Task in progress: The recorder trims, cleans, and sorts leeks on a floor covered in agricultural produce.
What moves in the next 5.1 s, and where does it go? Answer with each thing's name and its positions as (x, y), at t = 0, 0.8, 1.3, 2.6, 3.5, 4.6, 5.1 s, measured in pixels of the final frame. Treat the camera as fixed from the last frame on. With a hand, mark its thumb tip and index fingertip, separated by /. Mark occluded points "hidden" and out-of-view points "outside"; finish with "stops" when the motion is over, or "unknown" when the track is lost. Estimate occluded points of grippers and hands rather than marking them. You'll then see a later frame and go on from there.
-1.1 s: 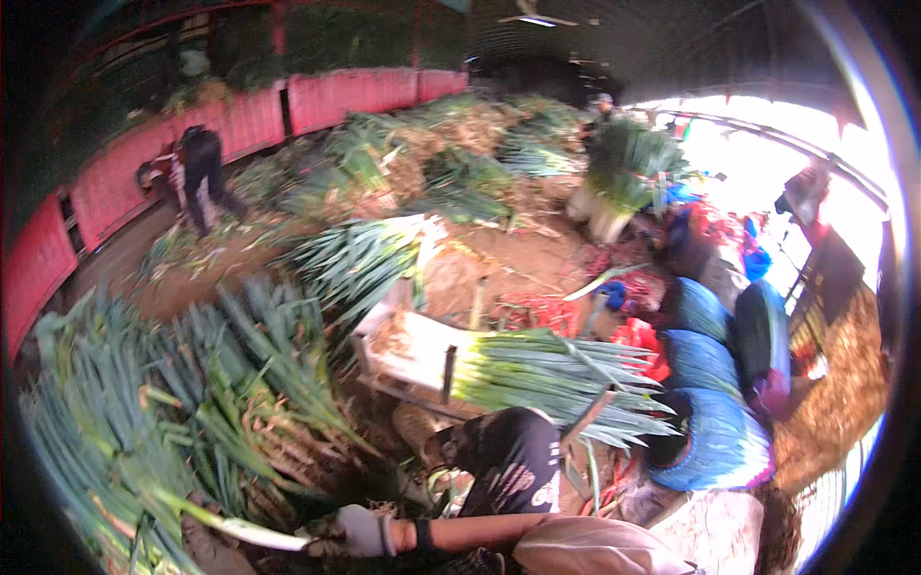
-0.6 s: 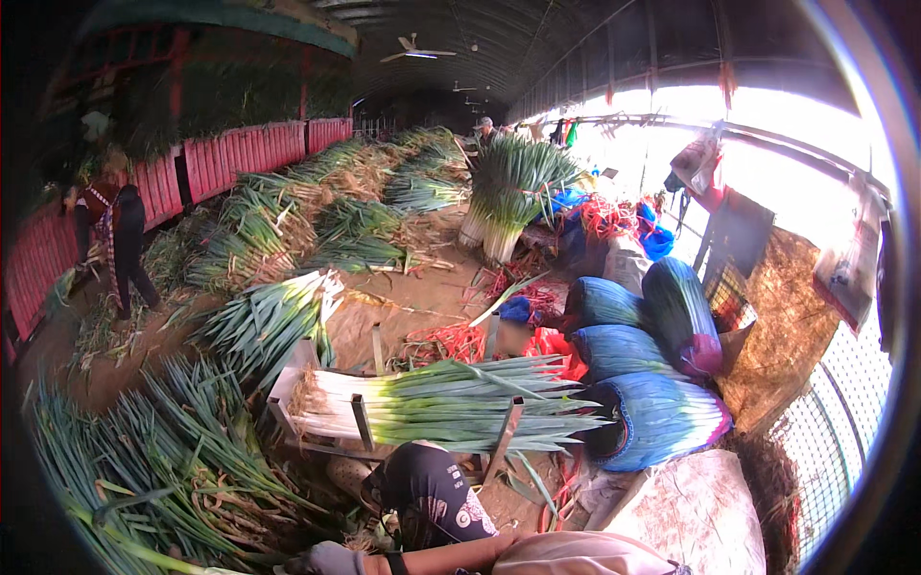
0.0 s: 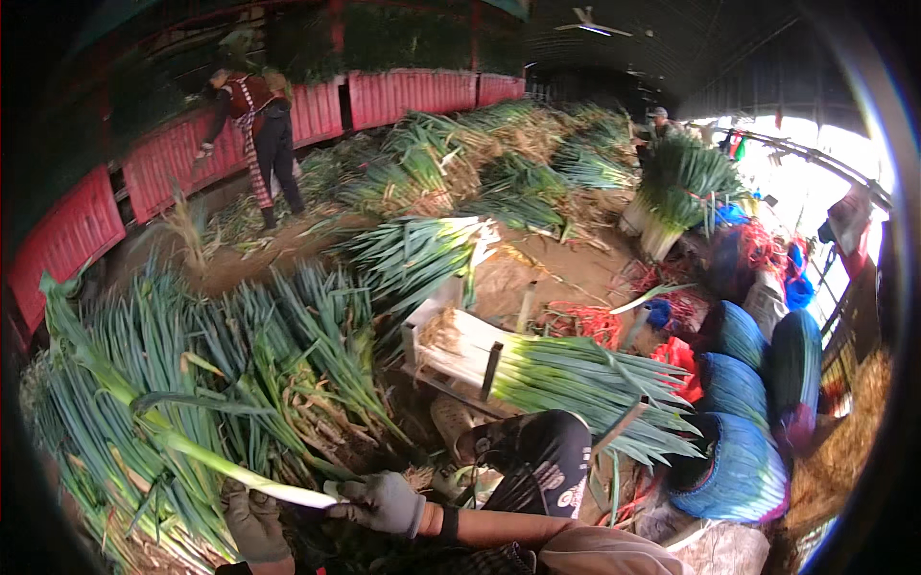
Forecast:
leek with broad bent leaves: (184, 446) (187, 489) (182, 553) (131, 571) (176, 519) (282, 470) (231, 464)
leek with long straight leaves: hidden hidden hidden hidden (318, 399) (307, 438) (264, 441)
left hand: (231, 483)/(234, 472) (195, 480)/(220, 486) (171, 536)/(200, 536) unknown
right hand: (338, 512)/(333, 488) (330, 505)/(324, 486) (364, 412)/(373, 410) (401, 470)/(391, 469) (337, 440)/(340, 435) (401, 524)/(413, 516) (448, 517)/(418, 498)

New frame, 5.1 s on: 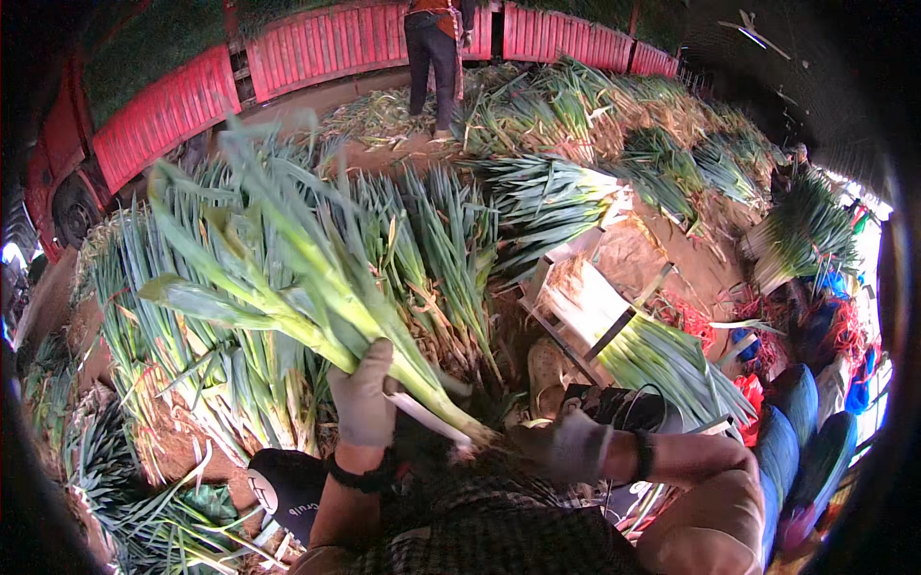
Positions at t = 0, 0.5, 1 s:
leek with broad bent leaves: (331, 351) (307, 396) (229, 416)
leek with long straight leaves: (377, 333) (340, 359) (254, 378)
left hand: (382, 347)/(387, 341) (364, 379)/(348, 362) (269, 382)/(258, 372)
right hand: (529, 467)/(510, 439) (395, 392)/(392, 393) (513, 403)/(521, 389)

